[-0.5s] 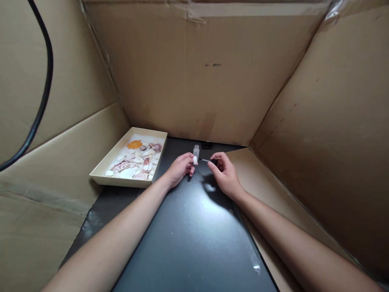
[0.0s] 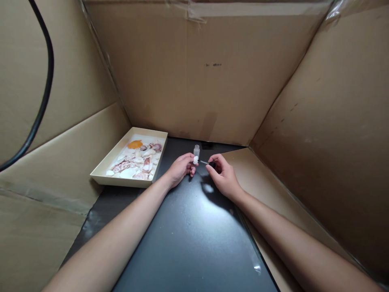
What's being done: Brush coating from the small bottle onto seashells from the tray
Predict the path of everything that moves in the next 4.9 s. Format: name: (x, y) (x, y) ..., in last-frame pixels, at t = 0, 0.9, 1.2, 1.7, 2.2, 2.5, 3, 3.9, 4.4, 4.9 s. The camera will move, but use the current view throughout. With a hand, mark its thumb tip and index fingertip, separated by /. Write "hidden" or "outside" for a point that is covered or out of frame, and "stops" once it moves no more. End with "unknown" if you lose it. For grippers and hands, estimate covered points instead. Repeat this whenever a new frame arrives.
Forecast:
right hand: (207, 166)/(210, 164) (207, 167)/(210, 167) (208, 167)/(210, 167) (209, 167)/(211, 166) (207, 168)/(210, 167) (208, 168)/(211, 167) (207, 168)/(209, 167) (207, 168)/(209, 167) (206, 168)/(207, 169) (205, 171)/(203, 169)

